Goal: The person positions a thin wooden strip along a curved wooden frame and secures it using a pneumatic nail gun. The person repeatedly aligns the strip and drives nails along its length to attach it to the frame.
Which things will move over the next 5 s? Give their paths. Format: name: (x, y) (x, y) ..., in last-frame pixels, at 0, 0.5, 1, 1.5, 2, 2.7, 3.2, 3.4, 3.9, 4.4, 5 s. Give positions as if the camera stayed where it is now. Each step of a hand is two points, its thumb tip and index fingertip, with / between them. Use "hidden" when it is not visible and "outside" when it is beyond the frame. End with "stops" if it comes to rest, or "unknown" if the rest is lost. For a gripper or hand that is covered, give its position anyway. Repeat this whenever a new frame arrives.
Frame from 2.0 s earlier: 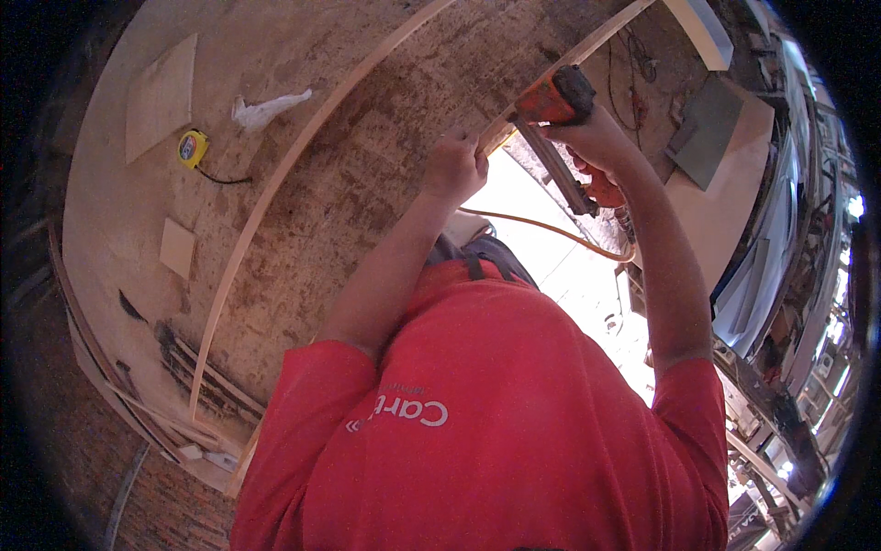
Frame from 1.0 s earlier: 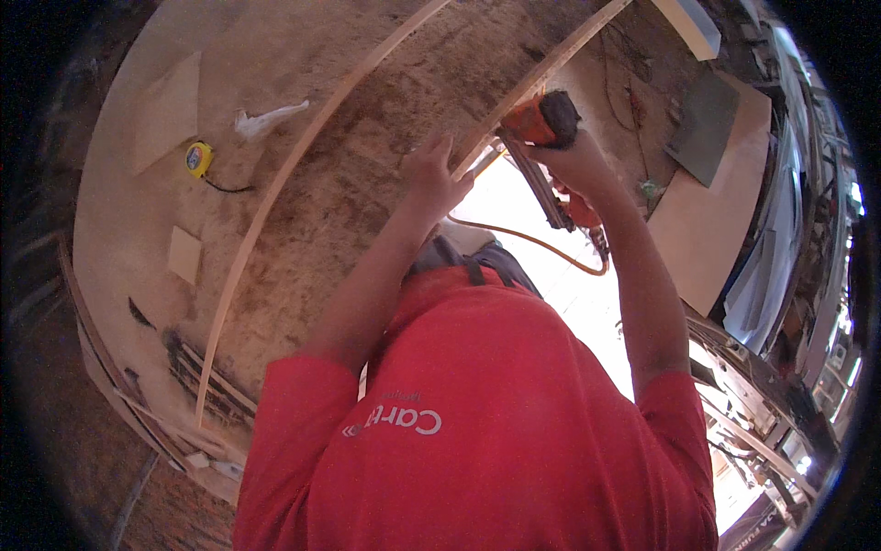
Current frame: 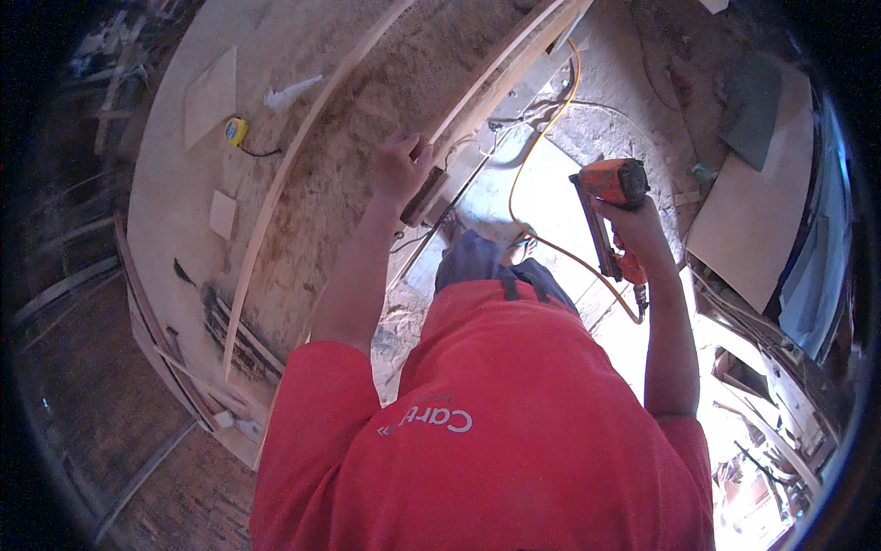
orange pneumatic nail gun: (611, 208) (516, 101) (502, 95) (497, 104) (507, 115) (487, 138) (477, 138) (481, 138) (478, 139) (461, 139) (544, 222)
long thin wooden strip: (440, 132) (457, 129) (454, 127) (454, 130) (450, 134) (434, 155) (440, 149) (438, 150) (438, 153) (440, 151) (427, 162)
left hand: (429, 146)/(418, 140) (443, 151)/(436, 140) (445, 148)/(439, 144) (445, 147)/(439, 145) (445, 157)/(431, 141) (424, 186)/(415, 175) (433, 172)/(423, 171) (431, 171)/(424, 169) (431, 172)/(422, 171) (435, 178)/(424, 166) (400, 205)/(391, 198)
right hand: (596, 201)/(606, 209) (496, 107)/(515, 108) (483, 105)/(498, 95) (477, 117)/(491, 105) (491, 122)/(505, 114) (470, 147)/(487, 141) (457, 148)/(475, 142) (463, 148)/(479, 141) (455, 152)/(476, 144) (443, 163)/(458, 144) (525, 222)/(542, 219)

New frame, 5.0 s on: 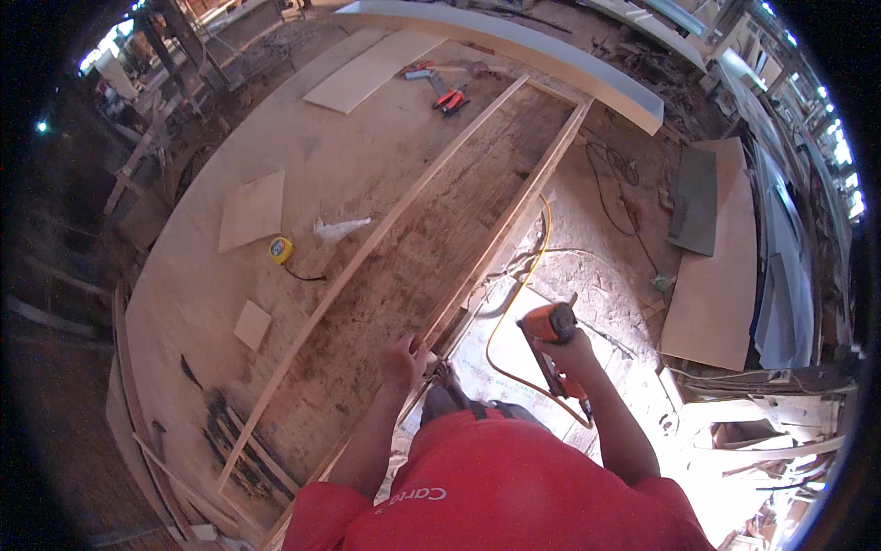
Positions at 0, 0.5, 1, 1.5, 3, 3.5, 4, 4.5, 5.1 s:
orange pneumatic nail gun: (551, 342) (598, 420) (557, 393) (482, 311) (494, 336) (542, 409) (524, 398) (463, 341) (460, 338)
long thin wooden strip: (447, 306) (434, 297) (440, 304) (454, 300) (450, 309) (430, 316) (436, 312) (442, 313) (440, 319)
left hand: (424, 343)/(415, 338) (413, 332)/(401, 328) (421, 339)/(414, 330) (432, 342)/(426, 338) (425, 355)/(412, 344) (397, 363)/(390, 360) (401, 364)/(395, 356) (411, 369)/(407, 361) (418, 369)/(412, 354)
right hand: (537, 343)/(547, 341) (586, 413)/(591, 419) (544, 387)/(551, 388) (464, 320)/(480, 313) (477, 341)/(492, 337) (530, 405)/(540, 406) (510, 396)/(521, 397) (446, 348)/(462, 343) (445, 346)/(460, 336)

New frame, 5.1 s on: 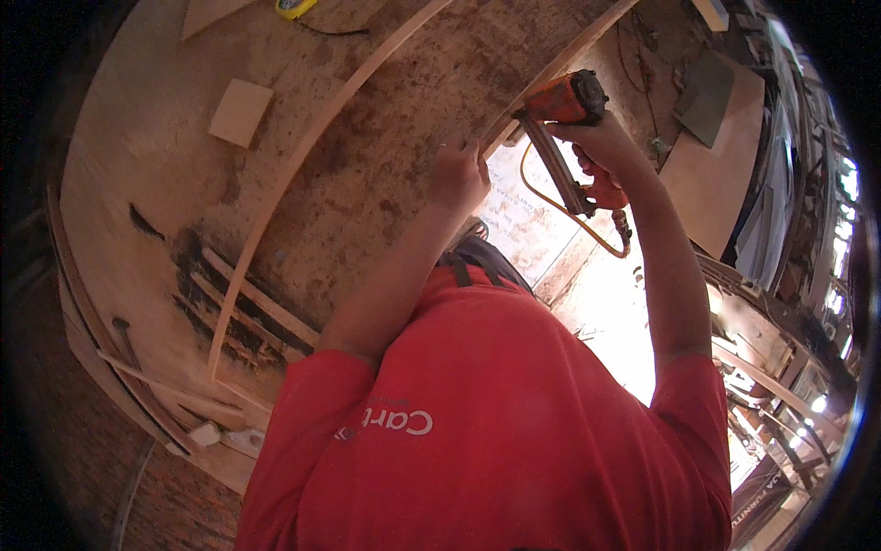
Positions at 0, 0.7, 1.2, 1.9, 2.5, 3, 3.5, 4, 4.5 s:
orange pneumatic nail gun: (566, 127) (563, 131) (562, 134) (568, 200) (561, 181) (546, 153) (546, 151) (538, 156) (557, 180)
long thin wooden strip: (520, 102) (517, 107) (518, 101) (491, 117) (502, 120) (499, 124) (500, 124) (496, 123) (511, 113)
left hand: (483, 158)/(476, 140) (481, 157)/(474, 143) (481, 155)/(473, 142) (432, 192)/(423, 184) (439, 192)/(433, 189) (448, 193)/(440, 181) stops
right hand: (550, 132)/(561, 125) (545, 137)/(557, 129) (545, 136)/(555, 130) (553, 199)/(561, 197) (546, 184)/(555, 182) (528, 158)/(542, 156) (530, 156)/(544, 155) (519, 166)/(532, 155) (537, 181)/(551, 181)

